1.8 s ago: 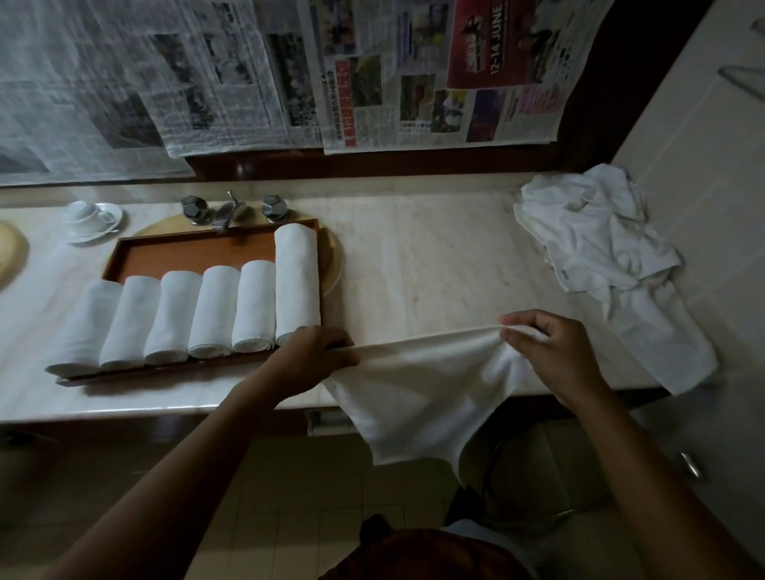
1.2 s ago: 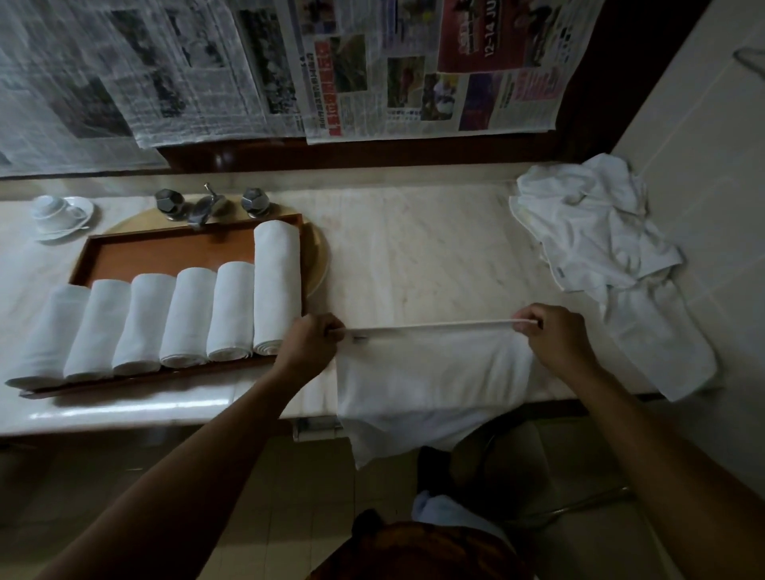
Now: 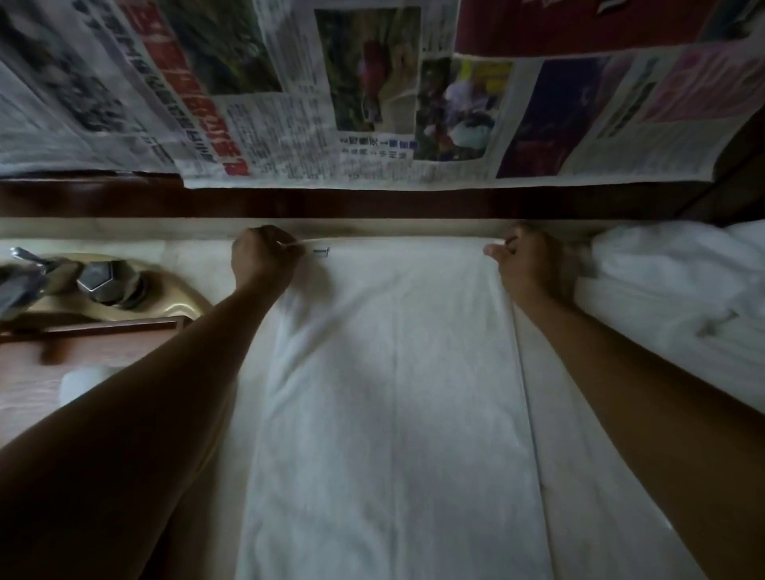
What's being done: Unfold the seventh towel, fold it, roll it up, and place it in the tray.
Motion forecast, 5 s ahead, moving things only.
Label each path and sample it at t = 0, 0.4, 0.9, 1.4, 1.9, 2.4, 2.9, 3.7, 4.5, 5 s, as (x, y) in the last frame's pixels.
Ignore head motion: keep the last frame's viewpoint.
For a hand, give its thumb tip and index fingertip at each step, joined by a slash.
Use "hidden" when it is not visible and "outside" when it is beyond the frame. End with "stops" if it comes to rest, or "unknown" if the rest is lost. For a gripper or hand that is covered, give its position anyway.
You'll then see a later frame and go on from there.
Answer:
white hand towel: (398, 413) (398, 403) (398, 431) (395, 462) (397, 507) (391, 532) (385, 539) (385, 564) (390, 504) (389, 500)
left hand: (299, 245)/(290, 241) (378, 285)/(371, 251) (372, 326)/(361, 278) (349, 399)/(336, 346) (315, 519)/(300, 455) outside outside outside (554, 559)/(508, 487) (561, 537)/(517, 502)
right hand: (487, 248)/(499, 246) (408, 289)/(424, 252) (429, 320)/(448, 275) (460, 387)/(481, 341) (482, 494)/(506, 437) outside/(522, 536) outside/(456, 576) outside (504, 323)/(512, 292) (499, 269)/(510, 261)

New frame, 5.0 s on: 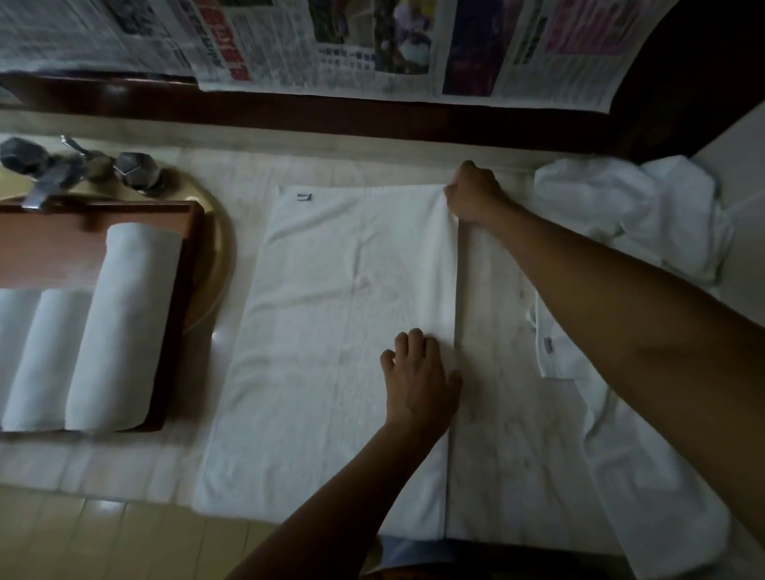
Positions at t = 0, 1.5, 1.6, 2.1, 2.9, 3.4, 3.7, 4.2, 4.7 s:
white hand towel: (344, 349) (300, 356) (300, 356) (302, 357) (299, 357) (298, 360) (300, 358) (296, 353) (296, 349)
left hand: (459, 369)/(435, 351) (244, 329)/(238, 345) (243, 330)/(237, 347) (257, 336)/(247, 351) (257, 334)/(245, 346) (249, 360)/(237, 372) (255, 356)/(242, 367) (249, 349)/(243, 358) (246, 347)/(239, 357)
right hand: (450, 186)/(462, 182) (297, 188)/(308, 192) (297, 186)/(308, 192) (296, 188)/(308, 192) (283, 238)/(284, 226) (283, 251)/(284, 220) (282, 249)/(283, 213) (283, 263)/(289, 227) (277, 265)/(283, 228)

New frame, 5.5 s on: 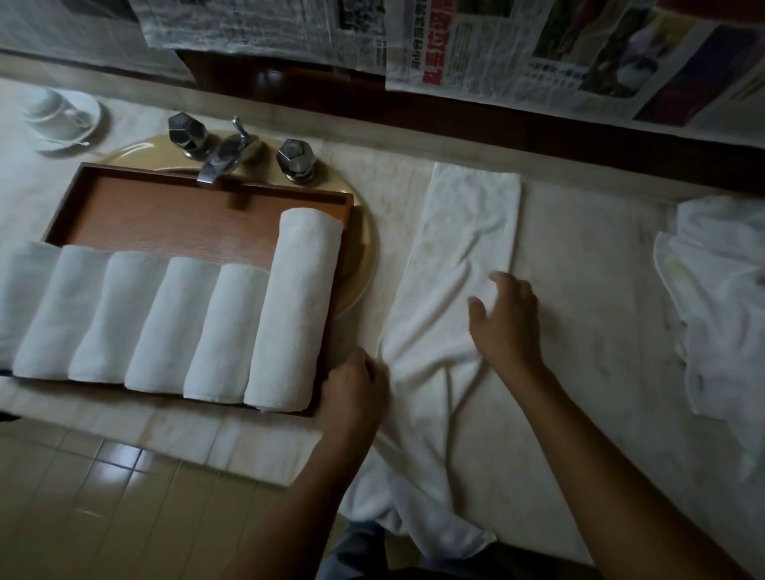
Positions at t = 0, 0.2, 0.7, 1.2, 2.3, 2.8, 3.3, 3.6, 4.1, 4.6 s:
white hand towel: (430, 353) (432, 351) (448, 359) (451, 361) (457, 369) stops
left hand: (379, 361)/(374, 375) (379, 363)/(374, 371) (398, 370)/(390, 375) (419, 443)/(397, 460) (391, 468)/(380, 467) (377, 464)/(372, 469) (370, 463)/(368, 465) (377, 463)/(372, 473) (383, 454)/(374, 453) (382, 453)/(373, 458)
right hand: (472, 303)/(493, 283) (450, 379)/(473, 402) (464, 430)/(482, 423) (475, 423)/(491, 449) (483, 437)/(488, 460) (481, 457)/(493, 489) (478, 460)/(484, 462) (472, 467)/(483, 458) (479, 467)/(498, 452) (483, 456)/(491, 462)

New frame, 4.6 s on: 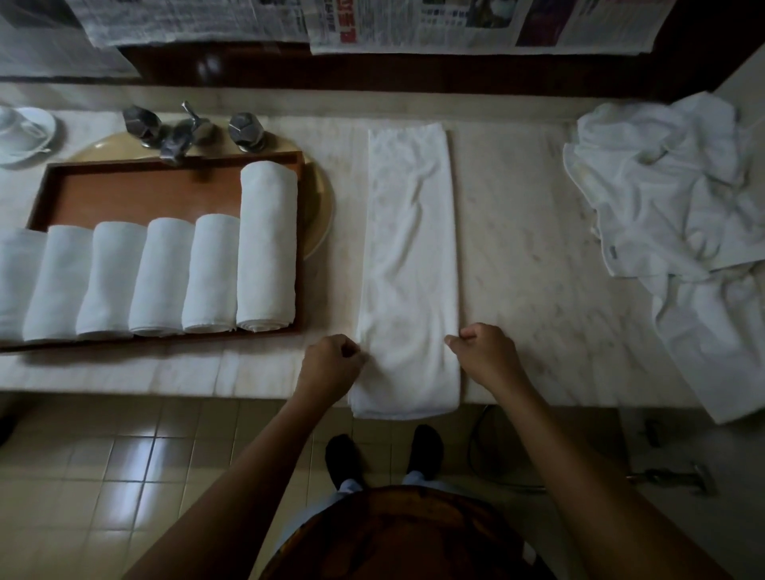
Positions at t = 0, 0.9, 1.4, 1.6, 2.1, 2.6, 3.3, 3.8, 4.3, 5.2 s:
white hand towel: (410, 273) (409, 272) (410, 272) (410, 267) (410, 266) (412, 262) (410, 265) (408, 263) (407, 262) (407, 240)
left hand: (364, 353)/(358, 358) (359, 357)/(354, 357) (359, 355)/(352, 357) (372, 346)/(370, 336) (416, 336)/(411, 301) (419, 336)/(413, 300) (427, 345)/(425, 304) (428, 347)/(424, 303) (426, 344)/(423, 302) (431, 348)/(429, 306)
right hand: (448, 337)/(457, 345) (448, 335)/(460, 331) (451, 341)/(462, 332) (444, 317)/(441, 300) (379, 250)/(375, 219) (372, 167)/(380, 143) (393, 189)/(388, 172) (382, 220)/(381, 194) (378, 239)/(382, 212) (375, 178)/(375, 158)

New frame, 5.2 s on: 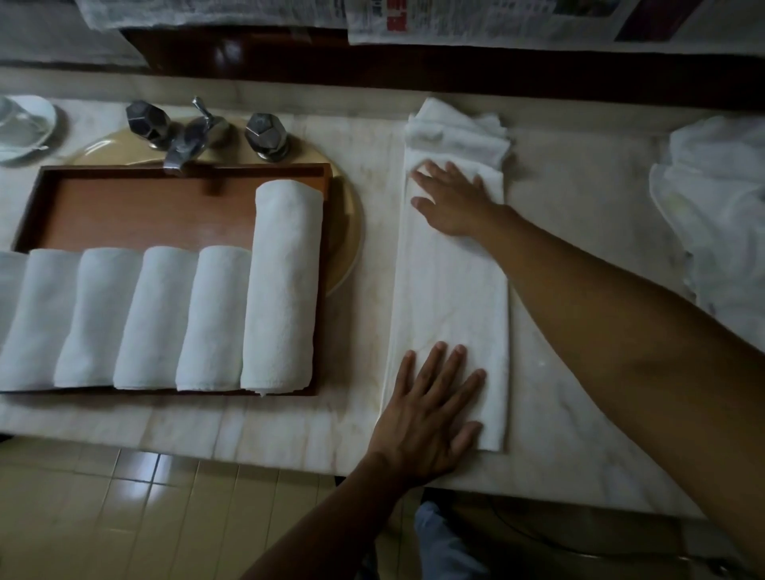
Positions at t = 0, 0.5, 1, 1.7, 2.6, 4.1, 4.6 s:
white hand towel: (451, 281) (452, 284) (452, 297) (451, 325) (449, 325) (447, 320) (446, 317)
left hand: (473, 422)/(474, 368) (467, 415)/(475, 369) (380, 420)/(393, 380) (375, 472)/(405, 461) (397, 449)/(394, 443) (387, 432)/(389, 430) (381, 443)/(395, 446)
right hand: (414, 200)/(415, 172) (495, 425)/(519, 374) (486, 433)/(497, 390) (491, 486)/(491, 487) (489, 457)/(491, 436) (479, 454)/(476, 430) (491, 465)/(466, 452)

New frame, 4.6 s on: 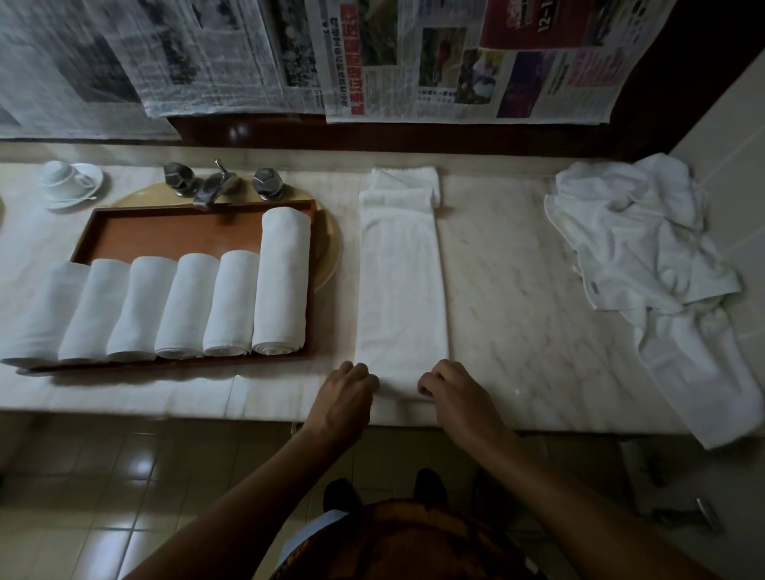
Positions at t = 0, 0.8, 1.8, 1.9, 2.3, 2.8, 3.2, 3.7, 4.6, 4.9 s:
white hand towel: (402, 291) (401, 287) (403, 290) (405, 295) (405, 292) (406, 284) (404, 278) (402, 308) (404, 304) (404, 301)
left hand: (359, 392)/(371, 396) (365, 376)/(362, 374) (366, 417)/(387, 378) (371, 426)/(392, 397) (379, 382)/(379, 375) (377, 406)/(394, 356) (365, 379)/(388, 345) (383, 412)/(377, 381) (379, 375)/(369, 372) (380, 367)/(368, 376)
right hand: (444, 402)/(424, 394) (436, 424)/(410, 389) (442, 405)/(415, 385) (453, 418)/(415, 389) (431, 388)/(422, 372) (435, 417)/(413, 362) (438, 376)/(408, 337) (432, 403)/(419, 379) (456, 377)/(457, 372) (435, 387)/(435, 364)

